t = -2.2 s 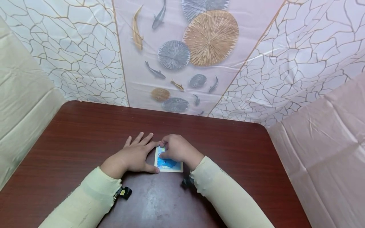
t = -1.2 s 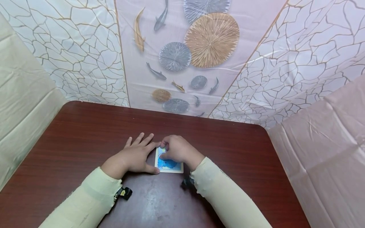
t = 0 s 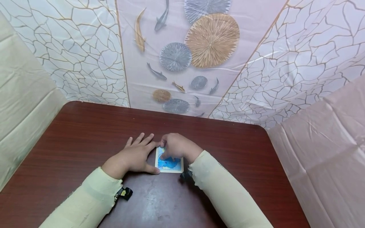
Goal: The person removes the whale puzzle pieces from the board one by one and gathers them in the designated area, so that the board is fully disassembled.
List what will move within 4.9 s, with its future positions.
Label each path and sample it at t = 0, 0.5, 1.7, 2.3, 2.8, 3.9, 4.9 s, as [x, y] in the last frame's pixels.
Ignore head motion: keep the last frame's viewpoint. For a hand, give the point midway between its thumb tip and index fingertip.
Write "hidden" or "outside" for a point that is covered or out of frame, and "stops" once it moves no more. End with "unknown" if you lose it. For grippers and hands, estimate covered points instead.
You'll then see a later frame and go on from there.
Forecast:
light blue corner puzzle piece: [161, 151] [161, 151] [162, 150] [161, 150] [162, 150] [195, 133] [200, 135]
right hand: [165, 153] [166, 153] [166, 152] [166, 150] [167, 147] [200, 129] [206, 132]

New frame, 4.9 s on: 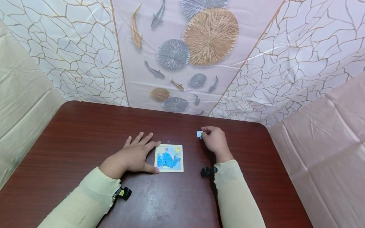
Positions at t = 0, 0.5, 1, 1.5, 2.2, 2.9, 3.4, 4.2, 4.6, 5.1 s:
right hand: [206, 131] [205, 130] [186, 133] [176, 147] [171, 149] [171, 149] [172, 149] [172, 151] [172, 150] [171, 147]

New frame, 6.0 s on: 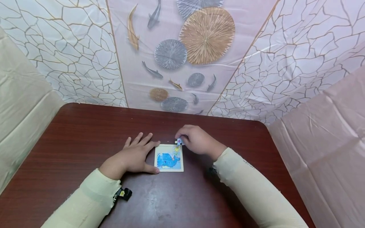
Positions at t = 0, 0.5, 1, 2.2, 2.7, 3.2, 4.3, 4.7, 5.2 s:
blue puzzle piece with purple spot: [179, 142] [196, 134] [206, 131] [210, 132] [210, 132] hidden [211, 133] stops
right hand: [182, 137] [199, 129] [209, 127] [213, 128] [212, 128] [198, 128] [180, 150] stops

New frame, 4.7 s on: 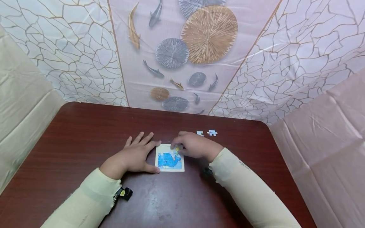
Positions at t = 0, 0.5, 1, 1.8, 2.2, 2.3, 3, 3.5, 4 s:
puzzle piece with yellow sun: [178, 149] [178, 149] [178, 149] [178, 150] [179, 149] [178, 149] [184, 145] [200, 139] [217, 132]
right hand: [179, 150] [179, 150] [179, 149] [179, 151] [181, 152] [181, 151] [186, 143] [202, 134] [219, 128]

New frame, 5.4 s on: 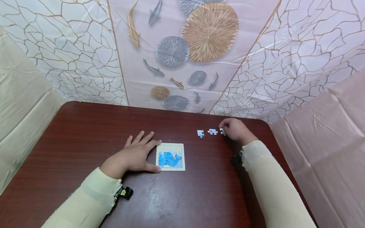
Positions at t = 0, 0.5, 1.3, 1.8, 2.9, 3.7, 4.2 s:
right hand: [225, 127] [225, 128] [207, 126] [185, 139] [164, 156] stops

